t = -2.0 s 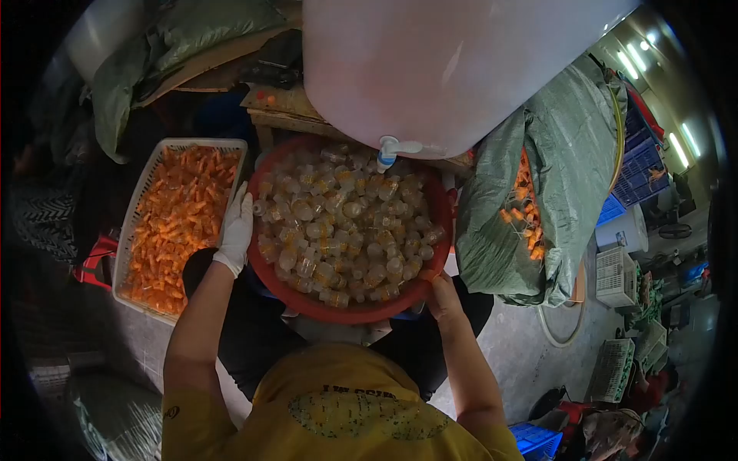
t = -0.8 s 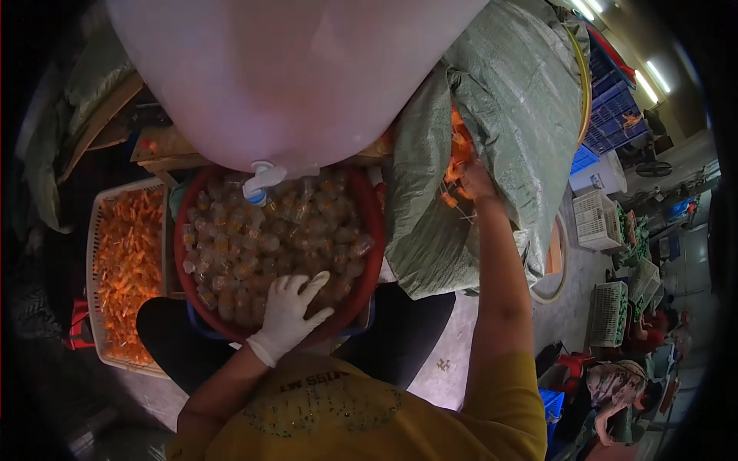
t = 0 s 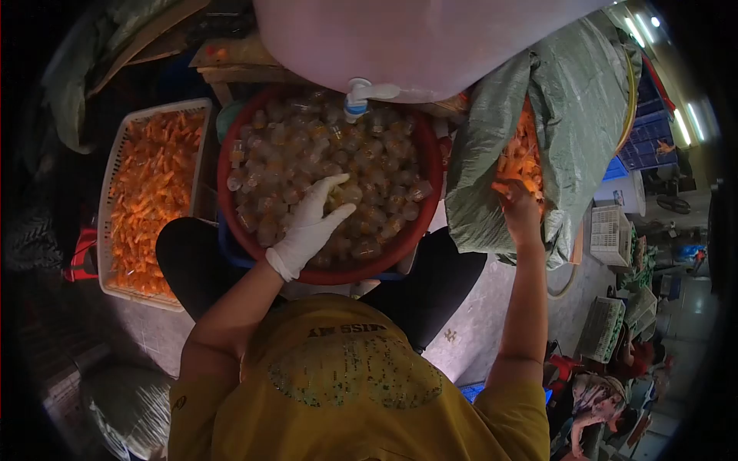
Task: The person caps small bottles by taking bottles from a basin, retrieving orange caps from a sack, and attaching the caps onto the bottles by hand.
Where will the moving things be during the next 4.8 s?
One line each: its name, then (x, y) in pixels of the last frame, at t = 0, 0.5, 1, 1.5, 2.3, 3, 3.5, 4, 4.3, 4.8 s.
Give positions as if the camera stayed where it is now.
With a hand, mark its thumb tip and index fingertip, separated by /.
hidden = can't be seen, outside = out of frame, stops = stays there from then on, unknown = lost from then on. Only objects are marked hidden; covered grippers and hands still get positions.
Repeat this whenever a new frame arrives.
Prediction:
small clear bottle: hidden (309, 179) (337, 142) (338, 139) (329, 192) (342, 238) hidden hidden hidden hidden
orange cap with tube: (507, 188) (506, 141) (352, 69) (352, 81) (407, 158) (374, 232) hidden hidden hidden hidden
small clear bottle: hidden hidden hidden hidden hidden hidden hidden (327, 151) (335, 140) (339, 136)
orange cap with tube: hidden hidden hidden hidden hidden hidden hidden (491, 137) (394, 69) (359, 86)
left hand: (352, 209)/(351, 188) (316, 191)/(304, 159) (345, 157)/(341, 128) (347, 152)/(344, 124) (326, 188)/(341, 185) (340, 233)/(349, 210) (301, 186)/(314, 160) (332, 167)/(324, 143) (342, 158)/(338, 129) (348, 150)/(340, 122)
right hand: (505, 195)/(505, 185) (489, 150)/(495, 136) (344, 83)/(344, 53) (346, 89)/(341, 75) (407, 176)/(399, 154) (371, 213)/(359, 239) (515, 182)/(518, 169) (480, 141)/(482, 124) (360, 84)/(360, 55) (356, 89)/(356, 70)

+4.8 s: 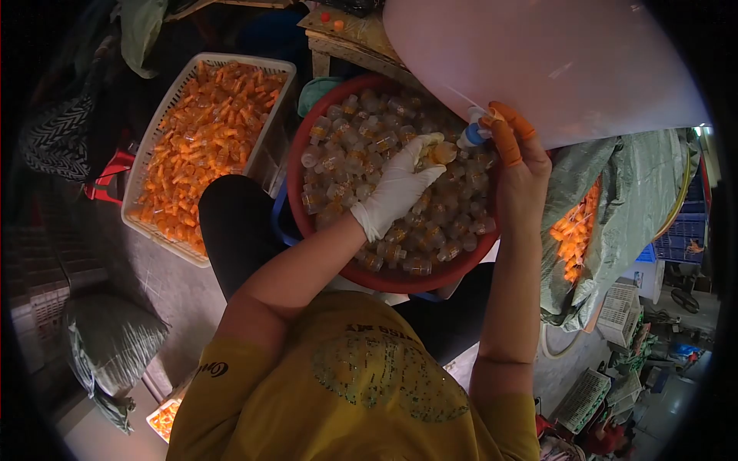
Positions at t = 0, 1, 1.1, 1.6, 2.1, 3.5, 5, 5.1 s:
small clear bottle: (438, 153) (442, 228) (446, 233) (430, 252) hidden hidden hidden hidden
orange cap with tube: (494, 122) (480, 229) (480, 232) (452, 255) hidden hidden hidden hidden
small clear bottle: hidden hidden hidden hidden hidden (439, 153) (445, 248) (454, 257)
orange cap with tube: hidden hidden hidden hidden hidden (489, 117) (481, 250) (483, 257)
left hand: (444, 171)/(443, 140) (453, 230)/(455, 242) (461, 239)/(459, 250) (412, 245)/(435, 241) (424, 204)/(421, 187) (442, 167)/(444, 138) (460, 257)/(457, 248) (455, 268)/(466, 240)
right hand: (491, 125)/(494, 106) (479, 239)/(478, 222) (480, 241)/(478, 226) (470, 234)/(453, 256) (557, 246)/(560, 235) (486, 124)/(488, 107) (474, 264)/(476, 244) (478, 265)/(469, 258)

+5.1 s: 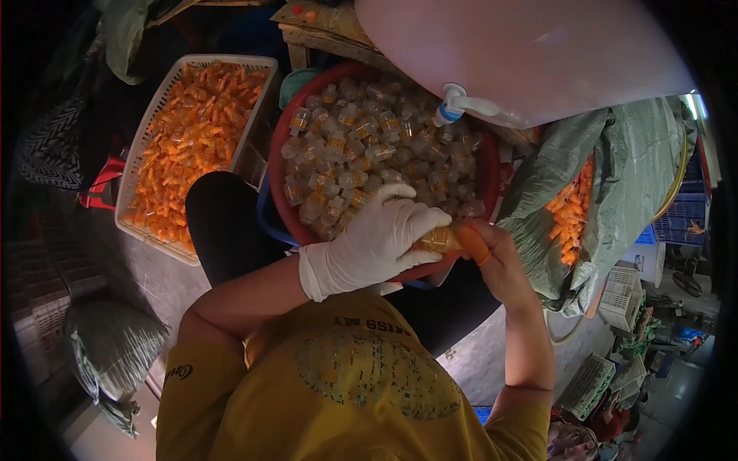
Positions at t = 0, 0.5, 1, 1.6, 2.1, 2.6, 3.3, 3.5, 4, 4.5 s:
small clear bottle: (434, 240) (378, 198) (421, 239) (382, 210) hidden hidden hidden hidden hidden hidden
orange cap with tube: (465, 239) (411, 196) (450, 253) (410, 205) hidden hidden hidden hidden hidden hidden
small clear bottle: hidden hidden hidden hidden hidden (400, 139) (411, 139) (415, 135) (416, 135) (393, 154)
orange cap with tube: hidden hidden hidden hidden hidden (571, 212) (493, 90) (444, 96) (459, 94) (472, 158)
left hand: (436, 250)/(445, 221) (387, 212)/(389, 182) (413, 232)/(423, 218) (390, 223)/(395, 187) (390, 187)/(397, 170) (396, 149)/(405, 129) (418, 154)/(419, 129) (422, 149)/(420, 123) (423, 149)/(425, 125) (406, 162)/(402, 149)
right hand: (460, 247)/(451, 240) (461, 243)/(468, 207) (440, 264)/(444, 252) (475, 237)/(482, 209) (559, 230)/(567, 231) (557, 207)/(565, 205) (474, 105)/(481, 77) (436, 105)/(442, 82) (454, 100)/(456, 81) (470, 168)/(470, 150)

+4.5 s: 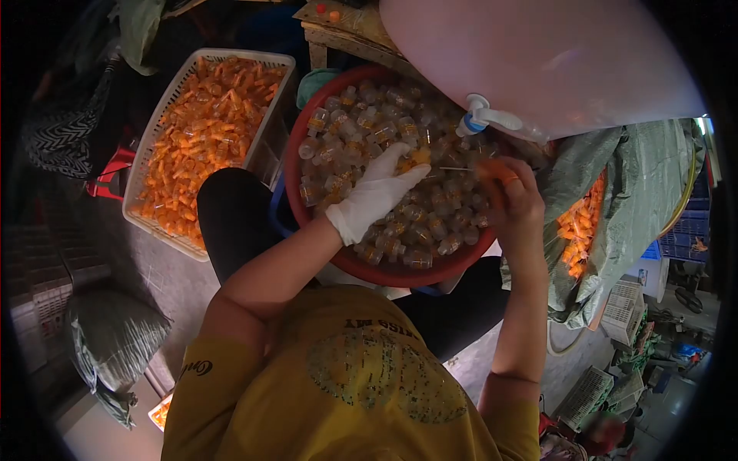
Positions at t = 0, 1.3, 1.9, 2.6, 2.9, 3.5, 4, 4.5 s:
white and blue tap: (482, 116) (482, 116) (482, 116) (482, 116) (482, 116) (468, 124) (474, 116) (483, 114)
small clear bottle: (413, 161) (453, 268) (448, 264) hidden hidden hidden hidden hidden
orange cap with tube: (492, 171) (472, 269) (474, 268) hidden hidden hidden hidden hidden
small clear bottle: hidden hidden hidden hidden (420, 161) (437, 143) (439, 143) (419, 177)
orange cap with tube: hidden hidden hidden hidden (601, 236) (484, 109) (487, 108) (509, 186)
left hand: (426, 170)/(422, 156) (441, 261)/(464, 249) (441, 274)/(459, 249) (400, 168)/(402, 149) (427, 177)/(427, 154) (445, 161)/(443, 133) (448, 159)/(444, 130) (426, 182)/(429, 176)
right hand: (490, 180)/(491, 162) (469, 251)/(455, 269) (465, 282)/(465, 264) (568, 238)/(574, 232) (594, 239)/(597, 228) (476, 119)/(479, 99) (483, 118)/(489, 95) (504, 196)/(505, 178)

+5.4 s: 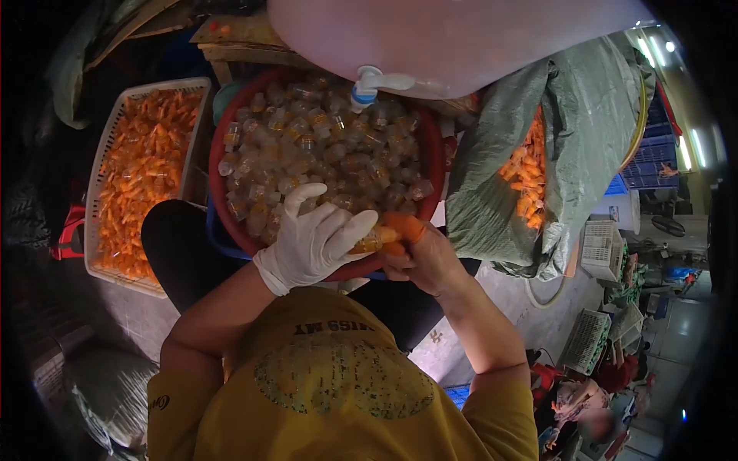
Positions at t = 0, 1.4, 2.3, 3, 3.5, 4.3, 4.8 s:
small clear bottle: hidden (339, 131) (340, 127) (338, 195) (367, 223) hidden hidden
orange cap with tube: hidden (423, 109) (378, 74) (388, 187) (402, 212) hidden hidden
left hand: (363, 239)/(373, 210) (348, 146)/(344, 120) (350, 143)/(340, 115) (326, 182)/(352, 202) (361, 228)/(370, 201) (262, 140)/(248, 129) (320, 167)/(314, 141)
right hand: (396, 208)/(389, 241) (417, 124)/(426, 92) (376, 84)/(381, 61) (387, 203)/(379, 182) (391, 207)/(385, 217) (510, 169)/(522, 174) (546, 195)/(546, 187)

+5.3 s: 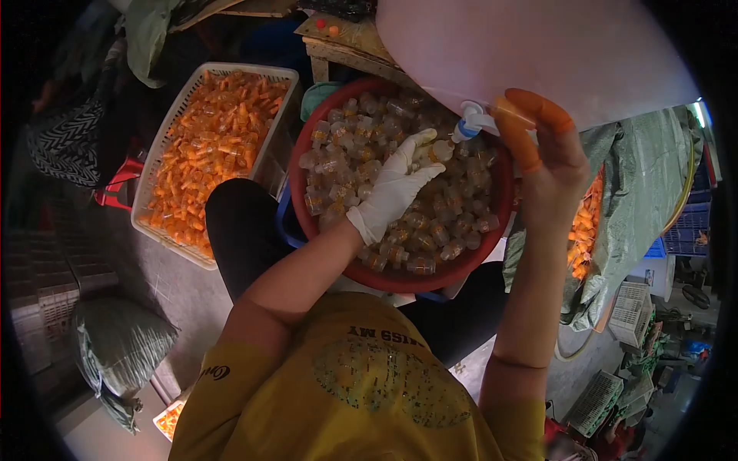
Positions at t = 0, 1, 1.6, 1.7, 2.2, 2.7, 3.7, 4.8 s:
small clear bottle: (434, 152) (429, 160) (430, 199) (429, 212) (450, 244) (273, 134) hidden hidden
orange cap with tube: (515, 115) (471, 150) (512, 204) (512, 211) (476, 243) (293, 112) hidden hidden
small clear bottle: hidden hidden hidden hidden hidden hidden (414, 152) (436, 151)
orange cap with tube: hidden hidden hidden hidden hidden hidden (555, 208) (476, 111)
left hand: (441, 169)/(436, 136) (443, 171)/(436, 151) (423, 188)/(440, 215) (426, 196)/(437, 227) (445, 259)/(457, 229) (305, 146)/(274, 111) (425, 167)/(422, 146) (442, 164)/(436, 134)
right hand: (499, 122)/(512, 99) (464, 167)/(473, 138) (500, 220)/(504, 200) (504, 225)/(508, 203) (467, 243)/(457, 248) (576, 222)/(559, 212) (548, 212)/(555, 194) (477, 119)/(481, 102)

